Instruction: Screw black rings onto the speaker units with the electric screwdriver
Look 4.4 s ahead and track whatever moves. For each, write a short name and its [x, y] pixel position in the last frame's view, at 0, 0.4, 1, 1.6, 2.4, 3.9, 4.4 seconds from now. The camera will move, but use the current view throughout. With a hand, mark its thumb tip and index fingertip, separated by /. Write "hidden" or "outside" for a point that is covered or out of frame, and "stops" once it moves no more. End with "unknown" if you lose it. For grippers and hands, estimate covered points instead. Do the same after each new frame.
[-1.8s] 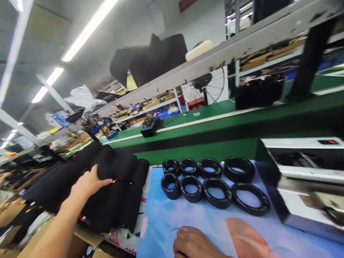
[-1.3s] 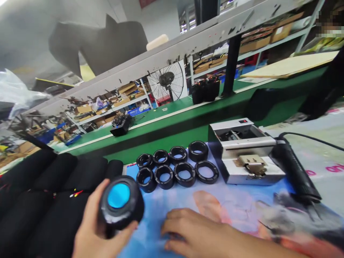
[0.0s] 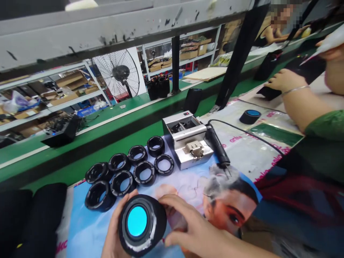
black cylindrical speaker unit with blue ends: [141, 225] [145, 229] [145, 231] [148, 228] [148, 226] [148, 227] [146, 233]
black plastic ring: [164, 164] [164, 164] [154, 189] [149, 223] [149, 225] [150, 223] [149, 227]
left hand: [136, 230]/[127, 198] [159, 233]/[130, 203] [165, 248]/[134, 200] [172, 254]/[132, 200] [169, 253]/[135, 197] [171, 257]/[135, 202] outside/[131, 203]
right hand: [158, 252]/[155, 204] [157, 188]/[152, 171] [157, 208]/[134, 178] outside/[135, 201] outside/[128, 190] outside/[119, 204] outside/[128, 214]

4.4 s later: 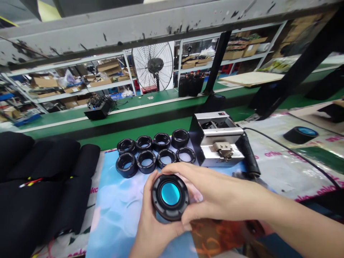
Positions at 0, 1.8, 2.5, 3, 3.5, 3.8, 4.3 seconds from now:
black cylindrical speaker unit with blue ends: [170, 197] hidden hidden [203, 181] [223, 181] stops
black plastic ring: [170, 196] hidden hidden [204, 180] [225, 181] stops
black corded electric screwdriver: [249, 156] [249, 156] [249, 156] [315, 144] outside outside [296, 106]

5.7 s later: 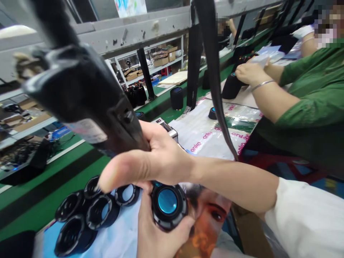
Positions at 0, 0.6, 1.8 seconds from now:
black corded electric screwdriver: [99, 108] [168, 128] hidden
right hand: [86, 170]/[118, 165] [157, 130]/[162, 132] unknown

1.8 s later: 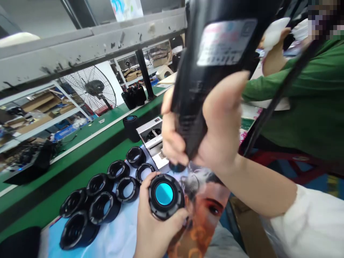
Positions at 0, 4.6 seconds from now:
black cylindrical speaker unit with blue ends: [166, 196] [129, 236]
black corded electric screwdriver: [207, 79] [144, 159]
left hand: [181, 203]/[157, 175] [137, 232]/[116, 211]

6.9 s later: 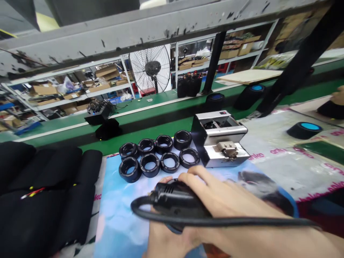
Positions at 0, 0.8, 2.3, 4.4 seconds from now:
black cylindrical speaker unit with blue ends: [177, 214] [177, 201] [207, 192] hidden
black plastic ring: [171, 172] [176, 200] [208, 190] hidden
black corded electric screwdriver: [182, 204] [195, 185] outside outside
left hand: [205, 227]/[170, 181] [203, 256]/[167, 176] [224, 193]/[198, 164] unknown
right hand: [191, 221]/[179, 188] [193, 229]/[173, 182] outside/[310, 97] outside/[303, 92]

